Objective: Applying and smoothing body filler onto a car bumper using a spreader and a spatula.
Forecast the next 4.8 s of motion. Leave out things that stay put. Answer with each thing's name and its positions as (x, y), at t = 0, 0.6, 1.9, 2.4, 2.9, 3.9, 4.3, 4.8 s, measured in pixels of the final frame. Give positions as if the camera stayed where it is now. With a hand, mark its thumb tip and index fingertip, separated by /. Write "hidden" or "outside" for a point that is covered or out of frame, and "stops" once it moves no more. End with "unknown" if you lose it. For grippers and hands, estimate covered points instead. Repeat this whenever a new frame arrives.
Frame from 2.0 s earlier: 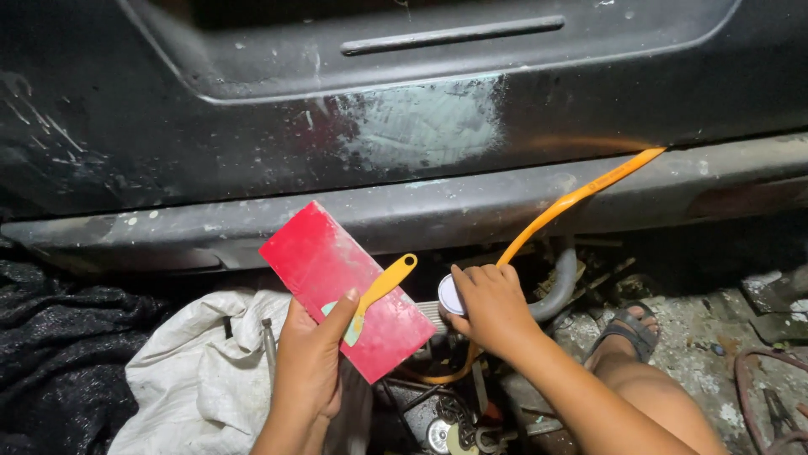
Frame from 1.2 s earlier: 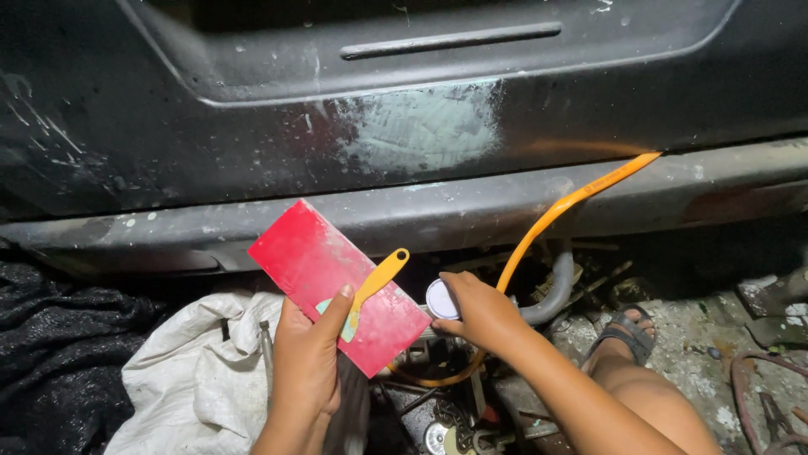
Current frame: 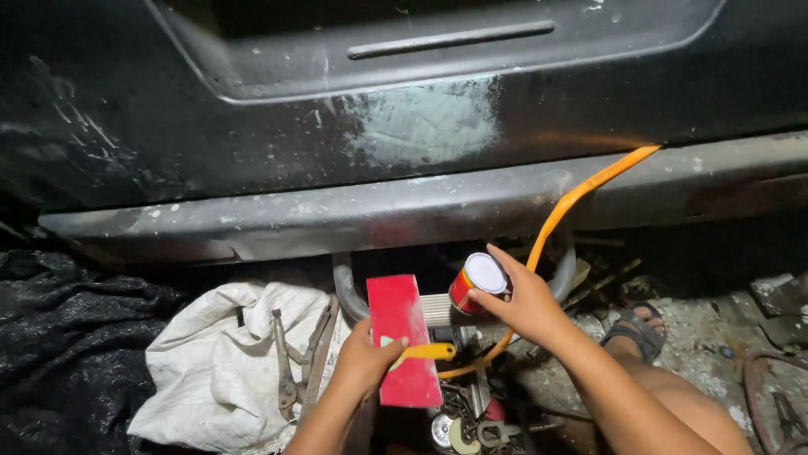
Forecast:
red rectangular spreader: (403, 339) (431, 288) (436, 301) (426, 271) stops
yellow spatula: (414, 351) (437, 306) (445, 317) (437, 316) stops
red can of body filler: (473, 287) (537, 262) (530, 268) (532, 266) (507, 280) (502, 279) stops
round white can lid: (486, 273) (552, 249) (545, 257) (547, 254) (520, 267) (514, 266) stops
left hand: (405, 340)/(393, 326) (431, 297)/(398, 269) (439, 312)/(396, 276) unknown
right hand: (470, 295)/(488, 247) (536, 272)/(559, 218) (532, 285)/(557, 219) (536, 280)/(566, 219) (511, 290)/(532, 226) (505, 296)/(521, 229) stops

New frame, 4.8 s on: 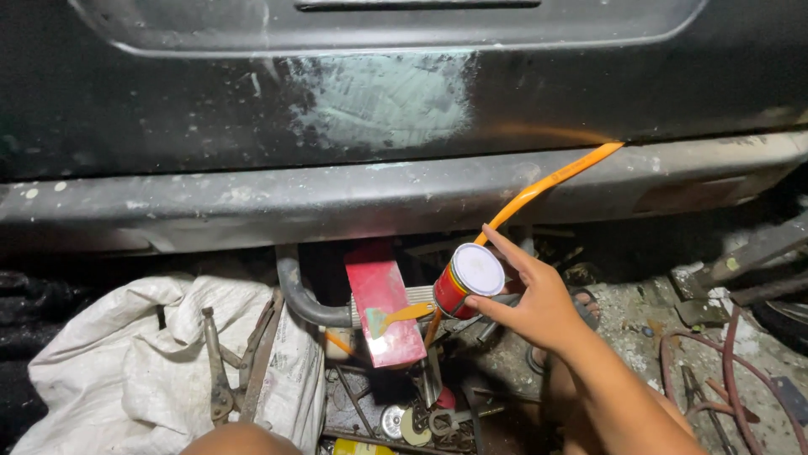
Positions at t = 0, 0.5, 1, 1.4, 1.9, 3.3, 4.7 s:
yellow spatula: (396, 316) (396, 316) (396, 316) hidden hidden hidden (379, 319)
red can of body filler: (465, 283) (440, 296) (445, 286) (430, 312) (430, 312) (469, 339) (338, 284)
round white can lid: (478, 269) (451, 282) (463, 269) (447, 296) (447, 304) (483, 288) (337, 232)
left hand: (197, 334)/(205, 314) (153, 324)/(188, 248) (387, 317)/(384, 273) (445, 344)/(419, 279) (455, 321)/(421, 284) (510, 377)/(480, 302) (380, 299)/(339, 256)
right hand: (469, 302)/(484, 227) (446, 318)/(456, 234) (457, 302)/(469, 227) (439, 342)/(440, 255) (421, 338)/(428, 262) (513, 250)/(437, 272) (388, 312)/(396, 305)

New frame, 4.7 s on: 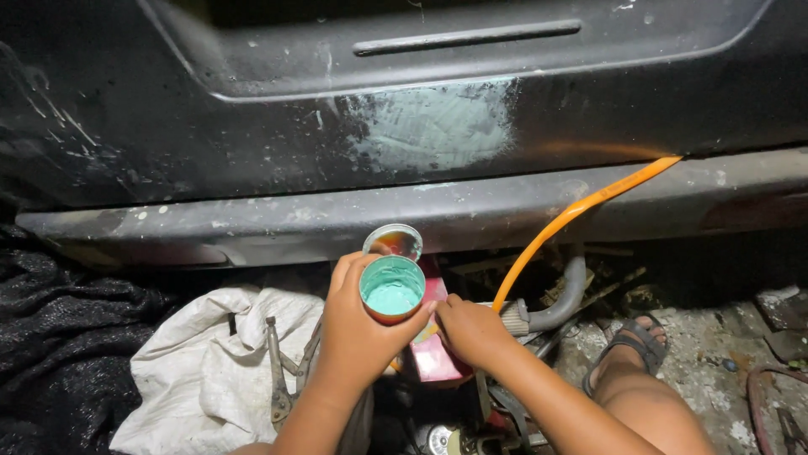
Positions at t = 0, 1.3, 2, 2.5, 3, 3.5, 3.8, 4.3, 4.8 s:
yellow spatula: (428, 331) (513, 267) (471, 309) (467, 312) (469, 319) (473, 321) (474, 320) (495, 289) (517, 297)
red can of body filler: (393, 291) (414, 306) (441, 331) (436, 328) (437, 322) (439, 317) (439, 314) (420, 297) (447, 334)
round white can lid: (393, 243) (415, 261) (451, 292) (444, 289) (445, 284) (443, 273) (441, 270) (414, 255) (467, 296)
left hand: (431, 307)/(393, 265) (442, 331)/(417, 278) (473, 370)/(450, 300) (453, 360)/(442, 307) (460, 355)/(442, 296) (442, 336)/(438, 288) (438, 331)/(431, 284) (450, 315)/(413, 275) (475, 379)/(461, 315)
right hand: (437, 324)/(444, 318) (522, 280)/(512, 281) (494, 323)/(477, 310) (484, 323)/(466, 308) (480, 327)/(469, 319) (480, 327)/(469, 329) (479, 325)/(465, 339) (501, 297)/(494, 308) (525, 306)/(519, 314)

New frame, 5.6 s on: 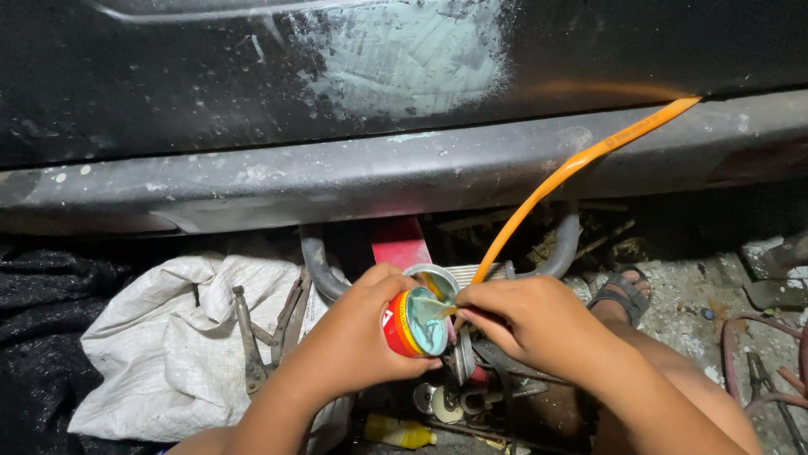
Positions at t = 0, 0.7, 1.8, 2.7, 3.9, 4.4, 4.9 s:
yellow spatula: (452, 308) (453, 306) (513, 260) (499, 272) (452, 295) (451, 308) (444, 304)
red can of body filler: (413, 324) (414, 295) (410, 294) (428, 295) (417, 313) (411, 304) (406, 287)
round white can lid: (432, 281) (418, 249) (419, 243) (405, 256) (415, 269) (405, 261) (394, 248)
left hand: (438, 372)/(431, 302) (418, 314)/(410, 264) (439, 307)/(418, 265) (457, 310)/(406, 268) (405, 317)/(399, 277) (383, 319)/(386, 282) (380, 312)/(379, 290)
right hand: (467, 318)/(462, 311) (461, 310)/(458, 319) (526, 268)/(505, 271) (510, 284)/(489, 291) (466, 306)/(481, 314) (459, 317)/(480, 338) (455, 308)/(468, 331)

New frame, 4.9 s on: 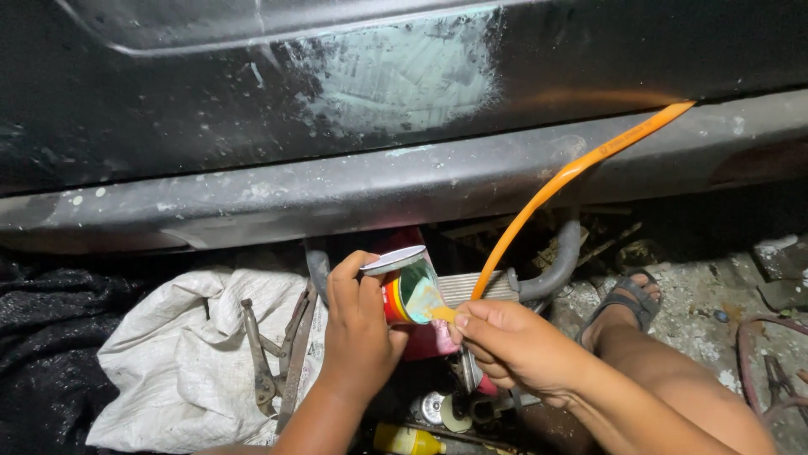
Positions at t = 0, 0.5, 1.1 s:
yellow spatula: (444, 313) (487, 270) (505, 186)
red can of body filler: (407, 297) (376, 282) (326, 273)
round white can lid: (394, 259) (364, 240) (312, 236)
left hand: (382, 322)/(380, 301) (411, 294)/(371, 261) (350, 272)/(341, 262)
right hand: (455, 317)/(469, 339) (498, 275)/(497, 301) (506, 209)/(487, 216)

